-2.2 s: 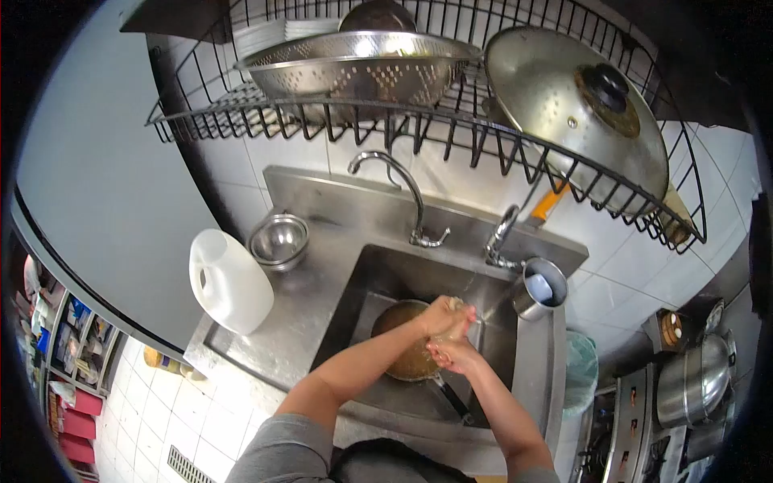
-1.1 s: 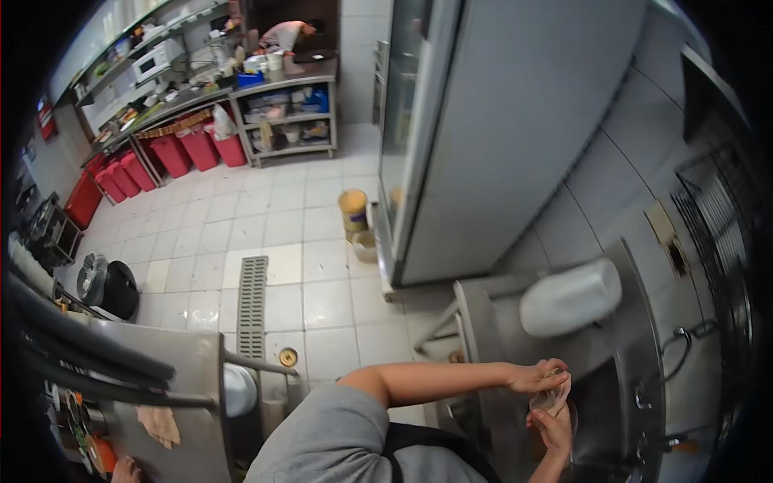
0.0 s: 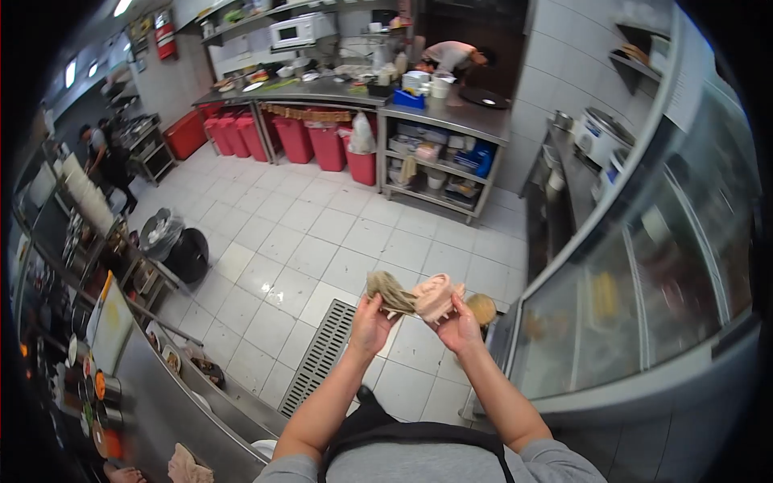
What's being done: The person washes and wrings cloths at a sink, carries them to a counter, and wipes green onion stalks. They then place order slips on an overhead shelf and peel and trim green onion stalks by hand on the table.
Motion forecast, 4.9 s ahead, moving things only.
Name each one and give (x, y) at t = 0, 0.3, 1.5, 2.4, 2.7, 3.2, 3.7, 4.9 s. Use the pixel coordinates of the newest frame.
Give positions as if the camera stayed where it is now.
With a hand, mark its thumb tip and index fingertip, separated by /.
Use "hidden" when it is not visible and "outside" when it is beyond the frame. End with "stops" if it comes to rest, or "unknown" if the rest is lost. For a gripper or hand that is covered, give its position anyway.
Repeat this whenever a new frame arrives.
beige cloth: (390, 292) (333, 243) (266, 165) (335, 84) stops
pale pink cloth: (434, 297) (429, 259) (330, 100) (324, 64) (302, 77) stops
green onion stalk: hidden hidden hidden hidden hidden (281, 66) (297, 64) (299, 61)
left hand: (381, 292)/(385, 283) (319, 217)/(324, 218) (267, 138)/(270, 144) (294, 79)/(295, 78) (285, 78)/(287, 78) (288, 76)/(288, 76) (303, 73)/(306, 74) (305, 71)/(307, 72)
right hand: (459, 292)/(446, 286) (434, 234)/(434, 233) (333, 94)/(331, 97) (319, 64)/(321, 63) (300, 77)/(302, 77) stops

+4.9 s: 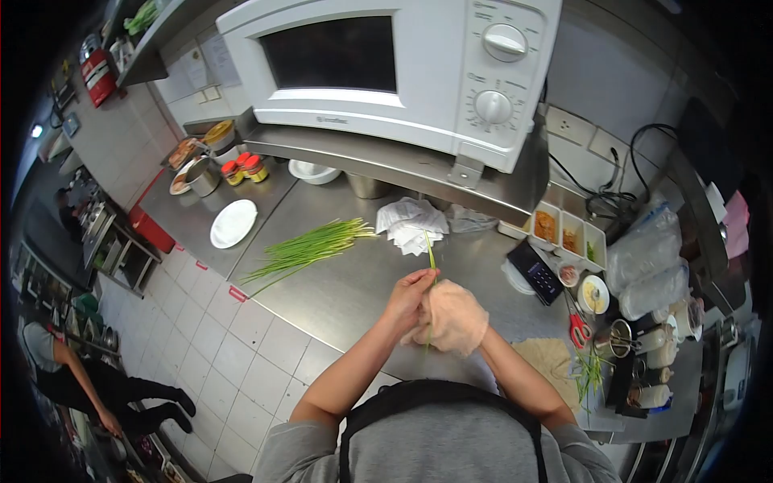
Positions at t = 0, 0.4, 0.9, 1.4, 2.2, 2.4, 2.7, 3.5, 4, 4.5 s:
pale pink cloth: (453, 318) (485, 359) (490, 340) (452, 237) (501, 326) (489, 339) (463, 312) (490, 323) (505, 310) (482, 313)
green onion stalk: (431, 290) (372, 281) (391, 292) stops
green onion stalk: hidden hidden hidden hidden hidden (334, 225) (414, 279) (487, 309) (480, 309) (471, 302)
green onion stalk: hidden hidden hidden hidden hidden hidden (405, 281) (416, 309) stops
left hand: (429, 270)/(435, 270) (386, 247)/(390, 252) (324, 250)/(322, 241) (324, 256)/(322, 251) (330, 240)/(328, 235) (334, 232)/(331, 231) (394, 279)/(395, 280) (461, 314)/(456, 310) (458, 314)/(454, 313) (456, 283)/(460, 282)
right hand: (428, 331)/(435, 318) (466, 373)/(459, 372) (468, 349)/(467, 343) (420, 227)/(426, 230) (476, 321)/(476, 320) (465, 340)/(471, 336) (435, 318)/(442, 310) (468, 325)/(467, 307) (477, 307)/(485, 293) (459, 311)/(462, 299)

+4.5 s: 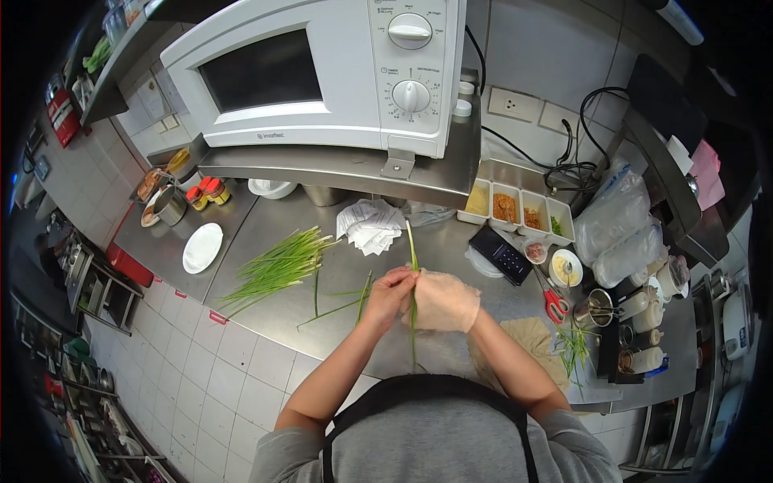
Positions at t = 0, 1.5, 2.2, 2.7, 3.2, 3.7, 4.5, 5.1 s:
beige cloth: (531, 344) (531, 344) (531, 344) (531, 344) (531, 344) (531, 344) (531, 344) (512, 340)
pale pink cloth: (444, 302) (467, 353) (487, 346) (407, 251) (392, 171) (358, 181) (380, 277) (381, 241)
green onion stalk: (339, 308) (354, 297) (433, 334) stops
green onion stalk: (413, 290) (430, 328) (446, 332) stops
green onion stalk: (364, 298) (354, 342) hidden hidden hidden hidden hidden hidden
left hand: (413, 275)/(418, 274) (385, 290)/(380, 281) (438, 323)/(432, 312) (384, 224)/(377, 208) (398, 190)/(394, 167) (362, 193)/(365, 162) (402, 299)/(393, 273) (412, 236)/(395, 219)
right hand: (420, 302)/(422, 290) (465, 303)/(457, 306) (487, 342)/(490, 333) (513, 307)/(506, 275) (467, 339)/(458, 327) (466, 349)/(458, 340) (463, 355)/(456, 347) (507, 364)/(513, 351)

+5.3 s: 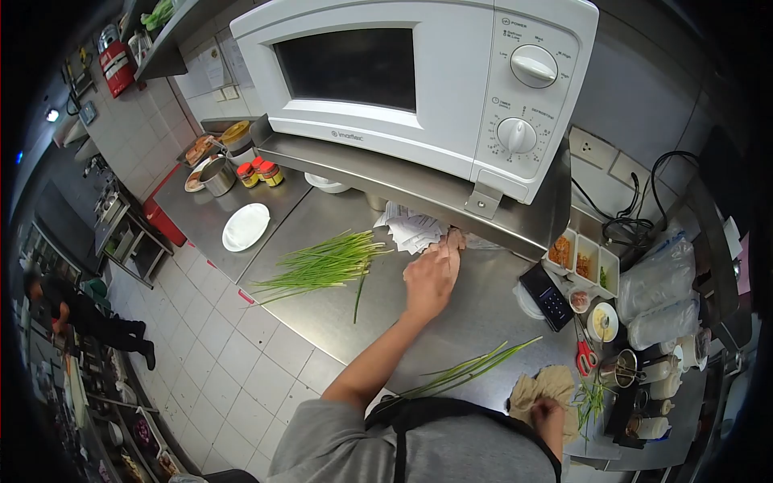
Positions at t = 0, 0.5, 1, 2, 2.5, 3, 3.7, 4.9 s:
beige cloth: (541, 390) (609, 419) (550, 412) stops
pale pink cloth: (449, 248) (439, 261) stops
green onion stalk: (478, 367) (478, 367) (487, 366) (494, 369) (517, 384) (579, 385) (580, 375) (506, 361)
thin bent green onion stalk: hidden (379, 270) (458, 322) (447, 303) stops
dark green onion leaf: (359, 298) (371, 316) (398, 311) (444, 302) stops
left hand: (446, 278)/(436, 255) (384, 294)/(382, 297) (454, 353)/(454, 352) (488, 359)/(487, 363) (540, 377)/(539, 383) (522, 381)/(520, 384) (549, 384)/(549, 382) (477, 364)/(481, 348)
right hand: (533, 409)/(541, 404) (641, 404)/(639, 386) (511, 362)/(511, 349) (534, 355)/(532, 355) (546, 385)/(545, 369) (651, 395)/(644, 392) (632, 388)/(632, 381) (605, 386)/(604, 383)

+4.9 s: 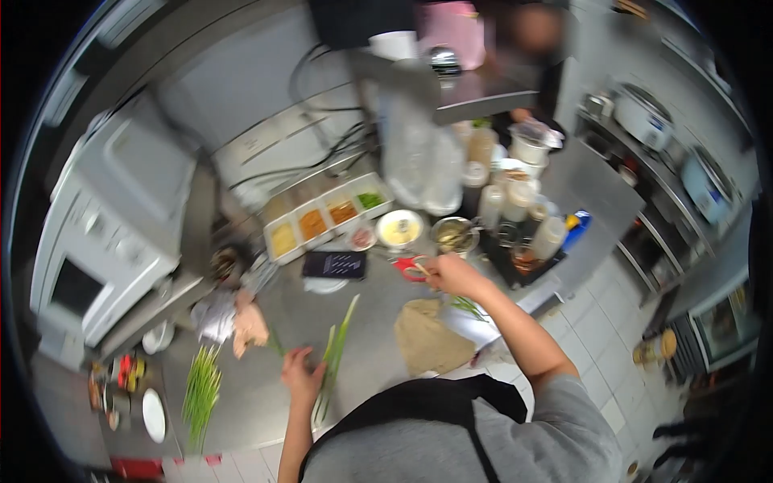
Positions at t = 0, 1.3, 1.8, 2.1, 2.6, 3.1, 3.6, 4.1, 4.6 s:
green onion stalk: hidden (284, 365) (284, 365) (284, 365) (290, 363) (296, 356) (303, 363) (331, 336) (331, 336)
thin bent green onion stalk: (274, 344) (274, 344) (274, 344) (274, 344) (274, 344) (274, 344) (274, 344) (286, 347) (336, 342)
left hand: (321, 365)/(309, 353) (274, 370)/(273, 367) (245, 392)/(235, 378) (318, 406)/(311, 397) (299, 401)/(297, 401) (289, 406)/(287, 406) (230, 375)/(228, 357) (267, 345)/(267, 340) (311, 327)/(310, 323)
right hand: (430, 275)/(428, 273) (325, 374)/(327, 371) (310, 389)/(301, 384) (323, 399)/(319, 395) (322, 397)/(321, 394) (296, 401)/(295, 400) (306, 351)/(301, 353) (294, 345)/(294, 344) (356, 337)/(355, 332)

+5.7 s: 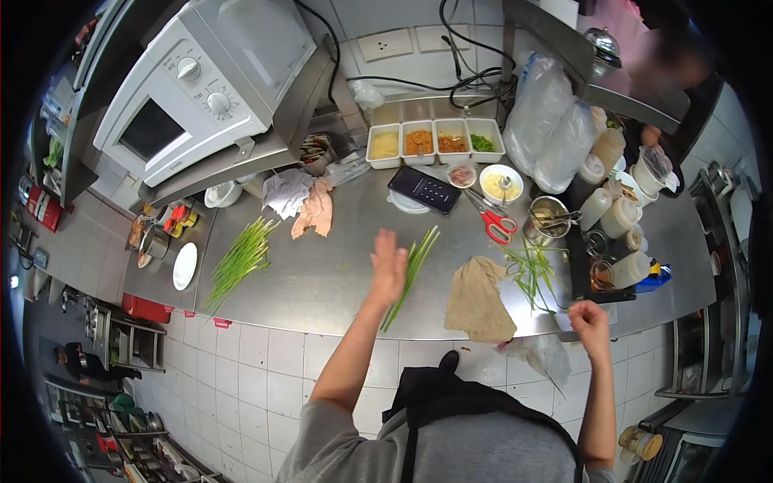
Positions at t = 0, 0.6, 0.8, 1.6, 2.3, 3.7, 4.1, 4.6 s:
white paper bag: hidden hidden hidden hidden hidden (745, 302) hidden (746, 242)
left hand: (396, 252)/(383, 236) (359, 255)/(356, 256) (488, 264)/(489, 255) (704, 315)/(715, 291) (713, 294)/(714, 284) (711, 295)/(713, 289) (684, 359)/(690, 351) outside
right hand: (569, 315)/(570, 314) (562, 290)/(571, 256) (605, 350)/(606, 331) (695, 379)/(697, 376) (716, 333)/(717, 333) (723, 346)/(725, 339) unknown

